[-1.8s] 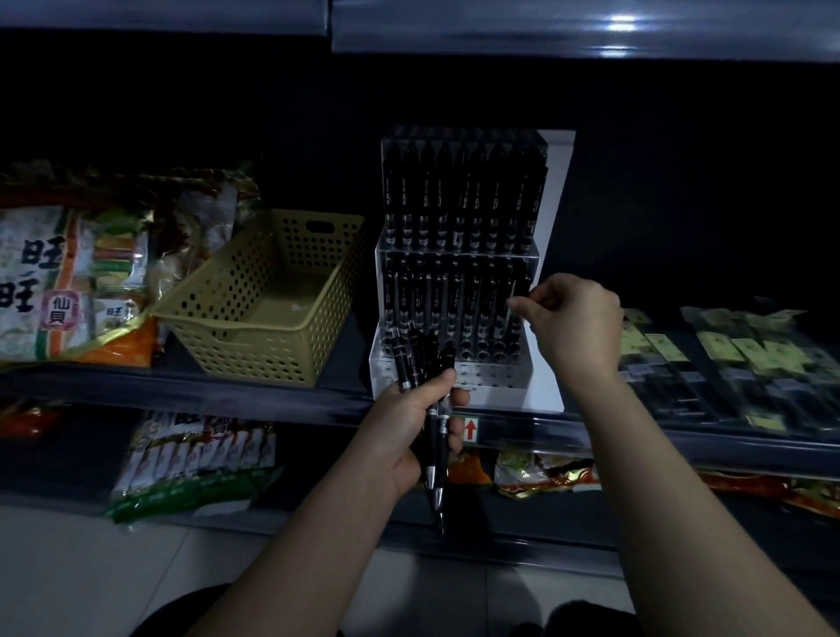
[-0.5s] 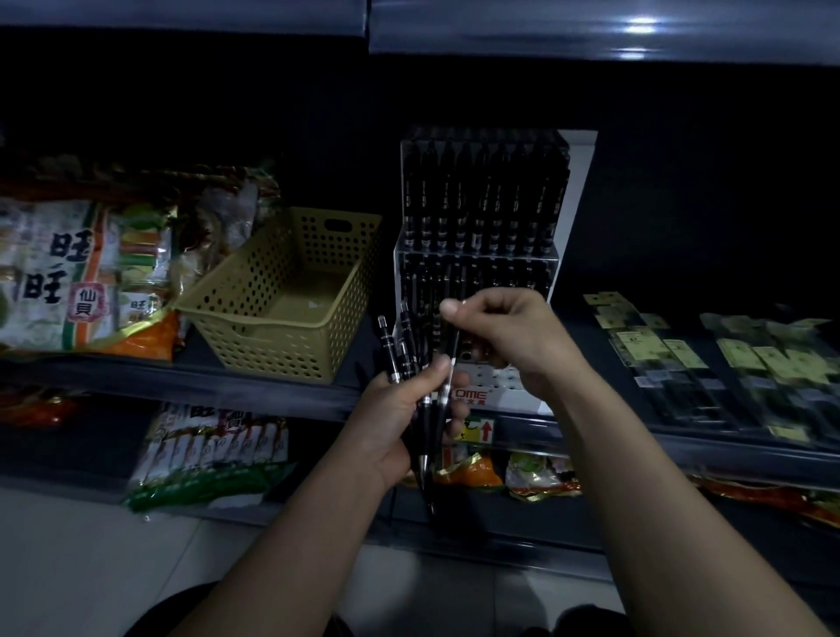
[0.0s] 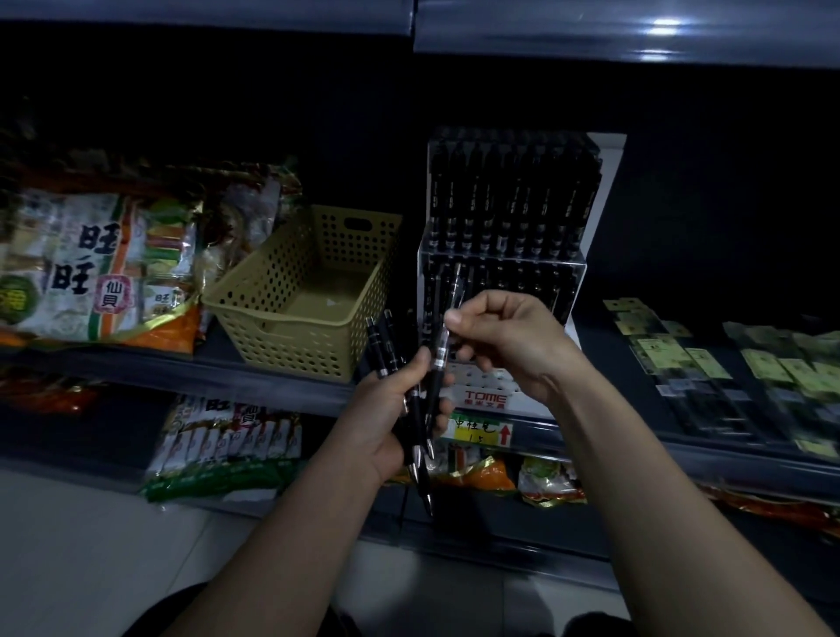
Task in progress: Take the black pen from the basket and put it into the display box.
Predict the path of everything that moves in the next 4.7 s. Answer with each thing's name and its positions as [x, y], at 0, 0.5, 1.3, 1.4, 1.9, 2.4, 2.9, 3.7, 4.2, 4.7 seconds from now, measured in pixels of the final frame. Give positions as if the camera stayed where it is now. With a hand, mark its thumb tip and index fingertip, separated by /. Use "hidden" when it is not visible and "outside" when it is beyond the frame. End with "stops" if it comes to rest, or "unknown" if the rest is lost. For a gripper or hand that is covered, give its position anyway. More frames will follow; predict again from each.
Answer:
bunch of black pens: [406, 405] [382, 416] [371, 405] [370, 404] [378, 394] [384, 408] [384, 405] [382, 392] [399, 393] [400, 416]
black pen: [442, 348] [440, 306] hidden hidden hidden [425, 314] stops
black pen: hidden hidden hidden [397, 364] [404, 356] [454, 307] [440, 318] stops
black pen: hidden hidden hidden hidden hidden hidden hidden [410, 346] [428, 357] [475, 308]
left hand: [437, 348]/[453, 362] [403, 365]/[411, 371] [396, 362]/[402, 367] [400, 361]/[404, 365] [404, 339]/[428, 347] [399, 369]/[401, 372] [404, 359]/[408, 356] [420, 349]/[423, 343] [433, 346]/[437, 348] [412, 339]/[426, 366]
right hand: [444, 319]/[455, 321] [444, 272]/[460, 287] [415, 308]/[435, 322] [411, 309]/[436, 325] [408, 313]/[414, 322] [460, 262]/[473, 279] [442, 283]/[454, 300] [426, 289]/[428, 327] [425, 313]/[442, 325] [485, 261]/[497, 279]

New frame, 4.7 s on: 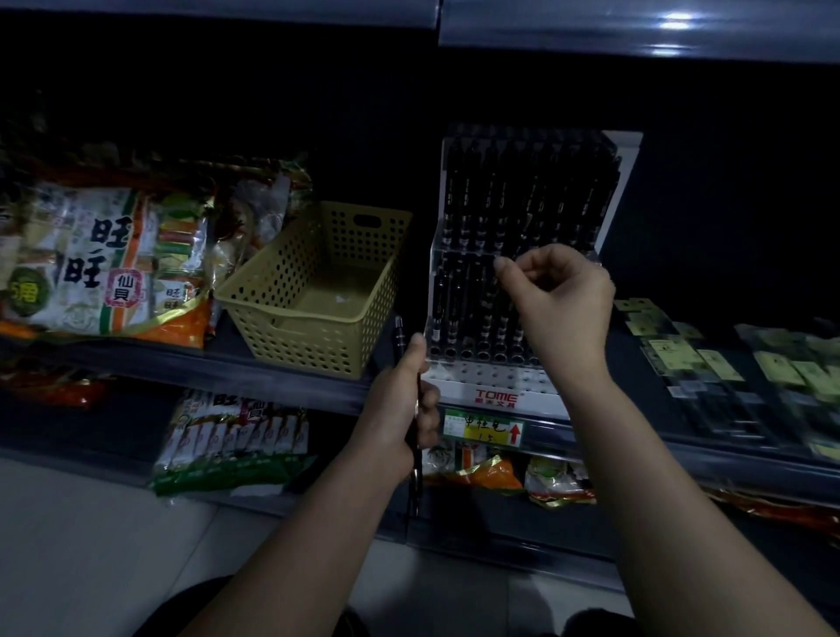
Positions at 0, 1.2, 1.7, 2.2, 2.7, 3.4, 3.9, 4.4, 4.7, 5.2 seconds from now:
bunch of black pens: [412, 414] [417, 394] hidden hidden hidden hidden hidden hidden hidden hidden
black pen: [490, 306] hidden hidden [471, 316] stops
black pen: hidden [426, 388] [445, 366] [503, 301] [503, 305] [488, 320] stops
black pen: hidden hidden [425, 373] [417, 371] [420, 367] [426, 364] [449, 368] [515, 301] [520, 305] [512, 315]
left hand: [425, 337]/[439, 364] [431, 362]/[440, 347] [436, 340]/[452, 329] [427, 345]/[437, 333] [418, 341]/[432, 347] [427, 345]/[433, 342] [450, 345]/[452, 333] [453, 346]/[449, 328] [428, 346]/[424, 319] [421, 349]/[416, 317]
right hand: [501, 259]/[512, 277] [461, 298]/[487, 316] [444, 322]/[452, 332] [513, 250]/[527, 274] [507, 259]/[525, 278] [477, 301]/[501, 315] [439, 311]/[452, 322] [523, 253]/[532, 271] [529, 260]/[539, 277] [514, 278]/[527, 294]

